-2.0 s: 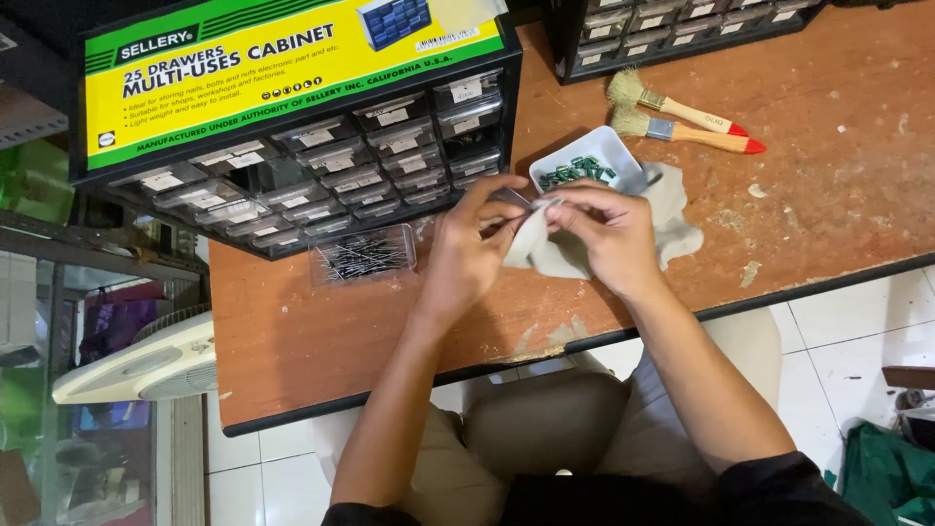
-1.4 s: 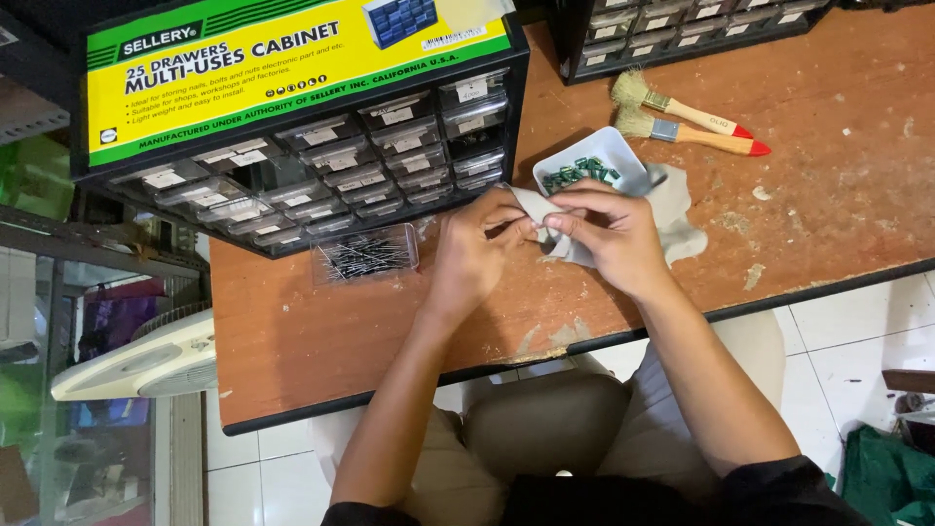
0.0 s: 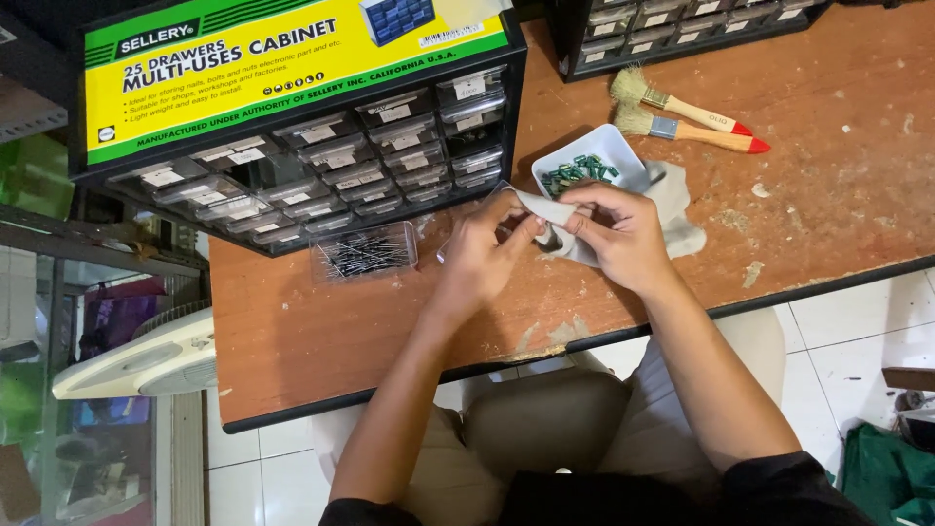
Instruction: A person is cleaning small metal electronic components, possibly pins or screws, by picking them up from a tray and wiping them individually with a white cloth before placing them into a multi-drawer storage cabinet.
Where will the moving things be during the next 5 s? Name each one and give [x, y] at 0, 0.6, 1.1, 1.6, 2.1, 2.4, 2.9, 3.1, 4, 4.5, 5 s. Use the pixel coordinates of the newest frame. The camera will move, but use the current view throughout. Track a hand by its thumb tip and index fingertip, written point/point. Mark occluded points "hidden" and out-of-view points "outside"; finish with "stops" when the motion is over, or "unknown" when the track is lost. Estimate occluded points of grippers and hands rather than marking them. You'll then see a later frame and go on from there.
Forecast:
white wiping cloth: [558, 224] [555, 230] [546, 232] [552, 232] [547, 228] [561, 230] [650, 202] [668, 197] [584, 225] [596, 217] [556, 245]
left hand: [545, 218]/[535, 219] [532, 216]/[530, 204] [529, 202]/[527, 195] [540, 208]/[541, 199] [549, 219]/[535, 198] [547, 219]/[547, 203] [554, 201]/[555, 186] [575, 190]/[565, 169] [478, 261]/[488, 243] [481, 233]/[492, 216] [530, 251]/[526, 223]
right hand: [555, 216]/[556, 202] [552, 211]/[554, 202] [541, 213]/[546, 203] [545, 208]/[549, 206] [544, 210]/[546, 209] [560, 207]/[562, 203] [686, 172]/[699, 152] [719, 166]/[730, 149] [592, 203]/[598, 191] [611, 179]/[616, 164] [543, 233]/[542, 217]

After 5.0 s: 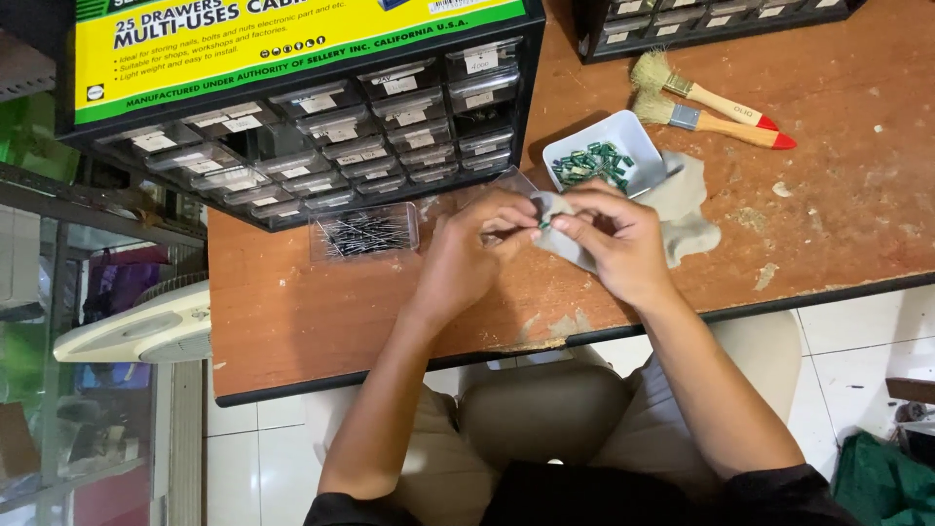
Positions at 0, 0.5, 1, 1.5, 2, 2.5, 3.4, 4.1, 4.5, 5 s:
small green capacitor: [544, 225] [538, 219] [558, 211] [571, 200] [561, 212] hidden hidden hidden hidden hidden
left hand: [534, 239]/[533, 209] [531, 227]/[529, 219] [459, 231]/[458, 229] [488, 208]/[498, 171] [546, 221]/[552, 214] [542, 218]/[546, 211] [542, 224]/[546, 216] [534, 225]/[537, 221] stops
right hand: [550, 220]/[550, 204] [552, 227]/[548, 210] [561, 214]/[561, 199] [578, 203]/[578, 187] [572, 214]/[570, 204] [568, 217]/[568, 196] [560, 218]/[564, 208] [566, 222]/[570, 216] [544, 223]/[546, 208] [549, 218]/[551, 210]

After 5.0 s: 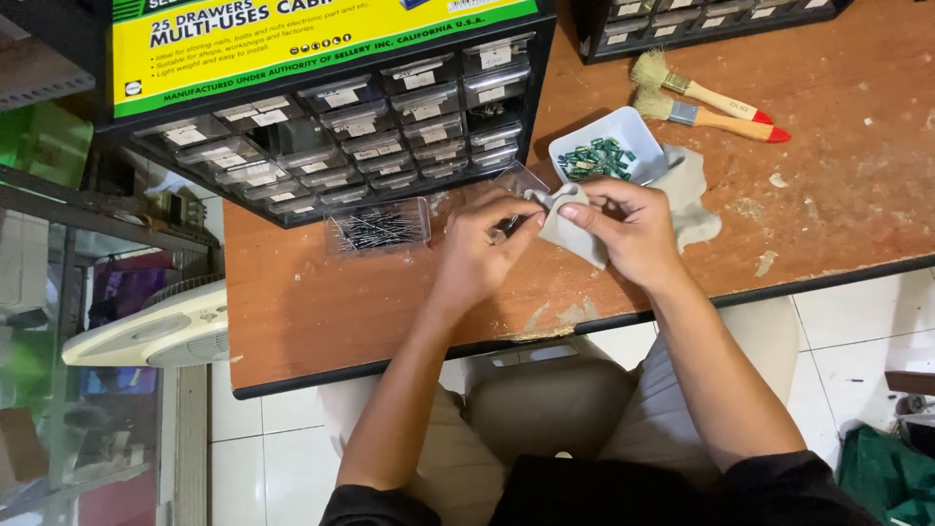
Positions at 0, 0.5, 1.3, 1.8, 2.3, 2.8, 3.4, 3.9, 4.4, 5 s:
white wiping cloth: [570, 226] [580, 224] [577, 228] [570, 231] [573, 226] [571, 232] [610, 199] [564, 232] [561, 232] [570, 211]
left hand: [542, 222]/[545, 216] [554, 213]/[557, 208] [547, 217]/[549, 211] [548, 213]/[544, 209] [554, 209]/[559, 199] [550, 216]/[556, 201] [508, 205]/[511, 194] [537, 211]/[548, 194] [538, 200]/[541, 186] [544, 195]/[552, 197]
right hand: [558, 208]/[559, 200] [567, 203]/[570, 192] [563, 216]/[568, 202] [549, 221]/[549, 209] [561, 207]/[566, 194] [558, 215]/[561, 201] [627, 166]/[633, 150] [553, 213]/[556, 218] [546, 217]/[558, 222] [568, 194]/[566, 195]

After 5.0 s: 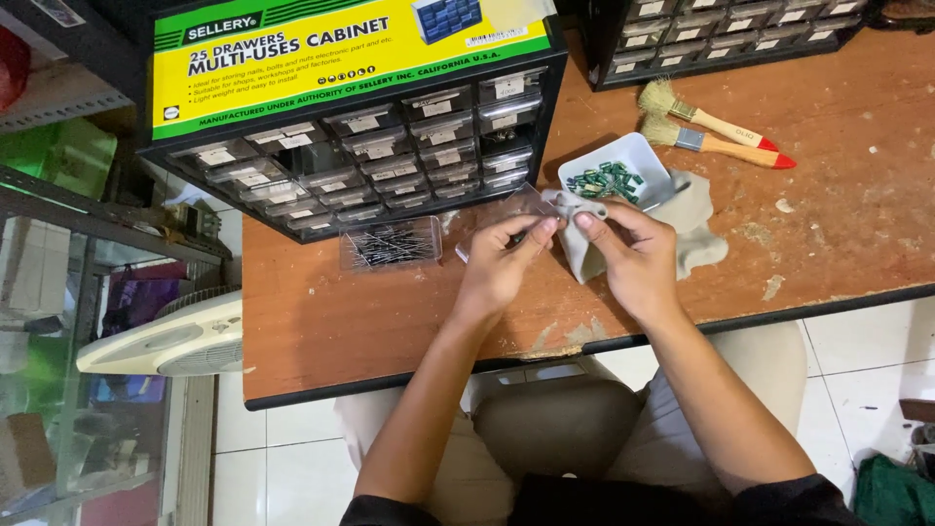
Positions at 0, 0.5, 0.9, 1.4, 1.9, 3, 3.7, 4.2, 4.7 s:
white wiping cloth: [579, 234] [589, 233] [585, 246] [594, 245] [678, 207] [577, 240] [590, 221] [571, 245] [572, 249]
small green capacitor: hidden [547, 211] [571, 234] [570, 231] hidden hidden hidden hidden hidden
left hand: [554, 219]/[561, 220] [542, 224]/[547, 209] [570, 239]/[571, 229] [562, 241]/[566, 237] [588, 193]/[592, 168] [544, 233]/[544, 219] [514, 233]/[513, 222] [551, 239]/[550, 227] [554, 245]/[545, 230]
right hand: [577, 218]/[574, 218] [589, 198]/[584, 200] [576, 228]/[575, 231] [602, 219]/[599, 213] [733, 165]/[731, 168] [574, 243]/[580, 210] [620, 188]/[617, 184] [593, 242]/[582, 213] [573, 240]/[570, 226]

